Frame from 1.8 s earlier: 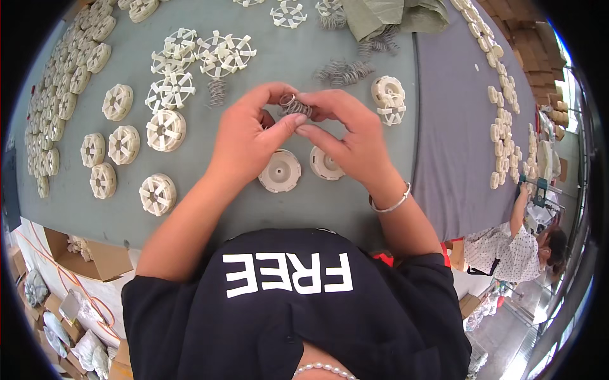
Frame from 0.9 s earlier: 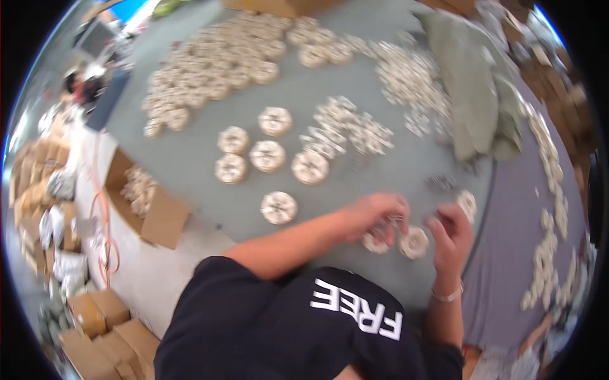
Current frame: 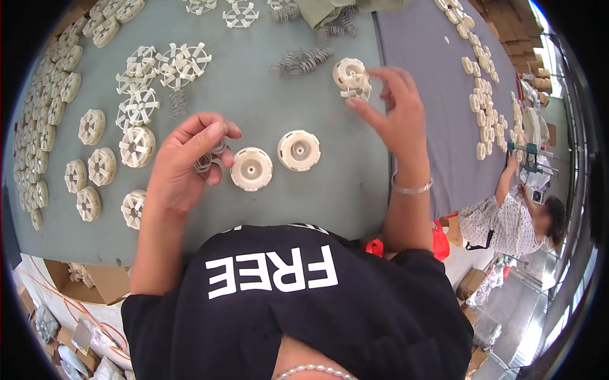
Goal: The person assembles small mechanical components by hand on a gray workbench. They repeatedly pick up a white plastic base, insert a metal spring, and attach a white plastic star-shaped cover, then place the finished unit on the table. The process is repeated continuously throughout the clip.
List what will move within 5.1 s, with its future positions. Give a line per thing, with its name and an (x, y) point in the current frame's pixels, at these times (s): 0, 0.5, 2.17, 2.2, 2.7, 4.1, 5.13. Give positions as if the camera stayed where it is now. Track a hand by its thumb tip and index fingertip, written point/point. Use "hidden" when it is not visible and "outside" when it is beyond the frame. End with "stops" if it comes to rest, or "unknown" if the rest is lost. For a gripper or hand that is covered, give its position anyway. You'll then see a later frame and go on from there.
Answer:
white round plastic base: (299, 150) (299, 150) (239, 160) (221, 159) (101, 153) hidden hidden
white star-shaped cover: (356, 88) (302, 151) (238, 162) (221, 162) (101, 153) hidden hidden
bunch of metal springs: (208, 157) (234, 165) (201, 193) (185, 192) (97, 189) (252, 178) (257, 181)
cluster of white star-shaped covers: (160, 76) (160, 76) (160, 76) (160, 76) (134, 77) (229, 66) (229, 66)
left hand: (217, 123)/(227, 123) (261, 167)/(263, 150) (239, 184)/(234, 167) (225, 182)/(221, 168) (106, 162)/(90, 159) (253, 177)/(261, 156) (256, 188)/(262, 169)
right hand: (357, 99)/(372, 73) (314, 165)/(301, 136) (288, 173)/(275, 131) (291, 170)/(277, 129) (143, 116)/(126, 96) (267, 189)/(260, 158) (273, 181)/(273, 173)

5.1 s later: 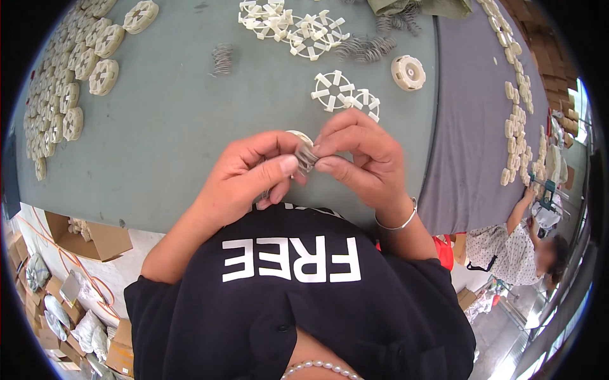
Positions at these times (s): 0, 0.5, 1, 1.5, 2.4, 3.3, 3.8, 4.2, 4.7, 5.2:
white round plastic base: (297, 144) (297, 144) (297, 144) (297, 144) (297, 144) (294, 154) (295, 163) (126, 86) stops
white round plastic base: (408, 72) (408, 72) (408, 72) (408, 72) (408, 72) (408, 72) (408, 72) (408, 72) (314, 126) (307, 127)
white star-shaped cover: (362, 105) (362, 105) (362, 105) (362, 105) (362, 105) (301, 157) (295, 164) (124, 85) stops
white star-shaped cover: (333, 90) (333, 90) (333, 90) (333, 90) (333, 90) (333, 90) (333, 90) (426, 65) (393, 105) (324, 130)
bunch of metal springs: (300, 160) (299, 158) (286, 154) (256, 158) (250, 162) (245, 159) (248, 166) hidden hidden hidden
left hand: (298, 167)/(307, 148) (296, 152)/(306, 158) (302, 162)/(302, 134) (262, 119)/(278, 136) (281, 156)/(291, 142) (279, 161)/(278, 122) (278, 181)/(277, 145) (188, 117)/(179, 95) (308, 156)/(303, 100) (306, 146)/(301, 102)
right hand: (317, 162)/(320, 155) (324, 169)/(327, 165) (317, 164)/(316, 134) (335, 164)/(331, 156) (308, 171)/(300, 144) (306, 175)/(306, 126) (321, 154)/(333, 97) (409, 68)/(431, 52) (383, 123)/(400, 91) (330, 150)/(318, 108)

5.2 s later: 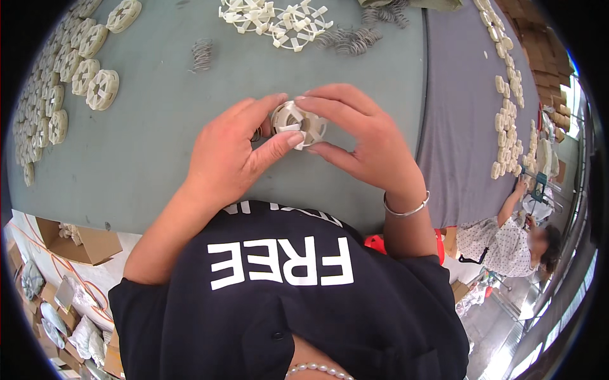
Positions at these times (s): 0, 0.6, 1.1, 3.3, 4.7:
white round plastic base: (289, 122) (242, 120) (116, 95) stops
white star-shaped cover: (304, 124) (258, 109) (137, 7) hidden hidden
small clump of metal springs: (201, 55) (201, 55) (228, 40) hidden hidden
left hand: (289, 141)/(284, 97) (230, 147)/(219, 102) (235, 58)/(225, 19) (330, 75)/(348, 75) (336, 64)/(357, 67)
right hand: (314, 146)/(301, 102) (369, 170)/(365, 131) (535, 272)/(533, 271) (478, 129)/(485, 125) (512, 124)/(515, 126)

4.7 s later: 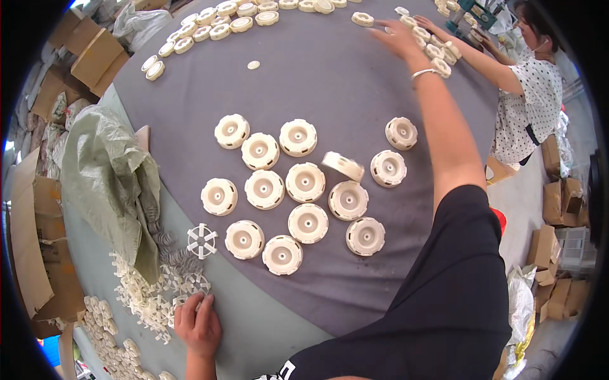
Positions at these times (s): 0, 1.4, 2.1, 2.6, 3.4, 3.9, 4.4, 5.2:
small clump of metal springs: hidden (204, 355) (204, 355) (204, 345) (221, 366) (218, 371) (201, 368) (209, 363)
white round plastic base: hidden (240, 308) outside stops
white round plastic base: hidden (326, 303) (261, 370) stops
white round plastic base: hidden (341, 264) (305, 335) stops
white round plastic base: hidden (267, 259) (267, 259) (263, 265) (230, 351) stops
left hand: (205, 306)/(210, 296) (260, 305)/(237, 289) (256, 376)/(238, 368) (208, 349)/(194, 338) (214, 372)/(217, 359) outside/(215, 370) (182, 368)/(197, 361) (194, 366)/(202, 354)
right hand: (368, 30)/(374, 22) (328, 285)/(335, 247) (262, 346)/(253, 339) (264, 270)/(261, 255) (234, 372)/(219, 372) (231, 378)/(222, 366) (241, 343)/(230, 341) (208, 366)/(195, 361)

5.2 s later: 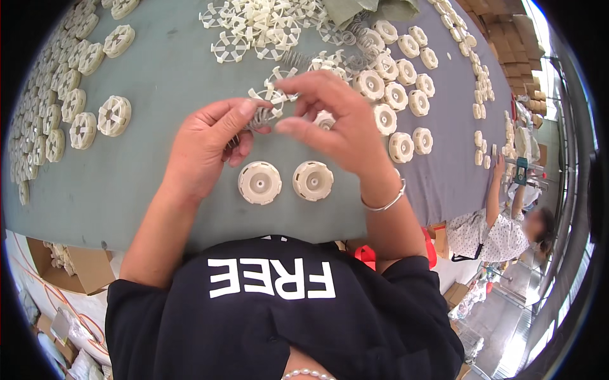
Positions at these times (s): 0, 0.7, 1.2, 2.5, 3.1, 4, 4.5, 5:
small clump of metal springs: (252, 122) (254, 142) (237, 119) (261, 173) (292, 178) (286, 219) (310, 198) hidden
left hand: (247, 102)/(263, 105) (255, 115)/(266, 131) (236, 91)/(250, 100) (266, 154)/(272, 147) (291, 178)/(295, 165) (313, 226)/(318, 218) (310, 159)/(334, 173) (319, 152)/(333, 118)
right hand: (285, 117)/(284, 96) (300, 129)/(306, 121) (267, 181)/(267, 172) (327, 181)/(335, 164) (306, 200)/(318, 178) (362, 198)/(373, 188) (330, 214)/(342, 198) (401, 151)/(410, 143)

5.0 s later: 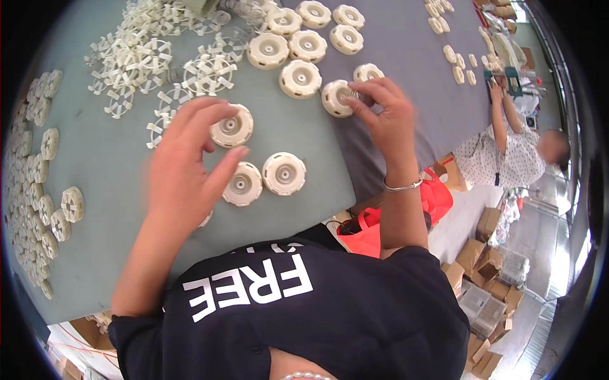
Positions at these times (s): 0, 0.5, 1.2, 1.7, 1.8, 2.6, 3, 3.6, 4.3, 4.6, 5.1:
white round plastic base: (267, 50) (267, 50) (259, 60) (232, 97) (226, 107) stops
left hand: (235, 153)/(231, 111) (215, 112)/(212, 68) (185, 73)/(179, 35) (203, 99)/(211, 82) (188, 91)/(206, 89) (218, 101)/(222, 108) (186, 111)/(198, 94) (195, 96)/(207, 84) (210, 160)/(216, 132) (203, 151)/(212, 143) (163, 146)/(178, 133)
right hand: (346, 103)/(354, 89) (312, 73)/(314, 60) (250, 64)/(257, 44) (225, 109)/(214, 79) (231, 96)/(218, 77) (236, 109)/(220, 93) (243, 109)/(244, 100) (241, 77)/(242, 50) (252, 153)/(247, 113) (259, 142)/(263, 115) (298, 127)/(299, 119)

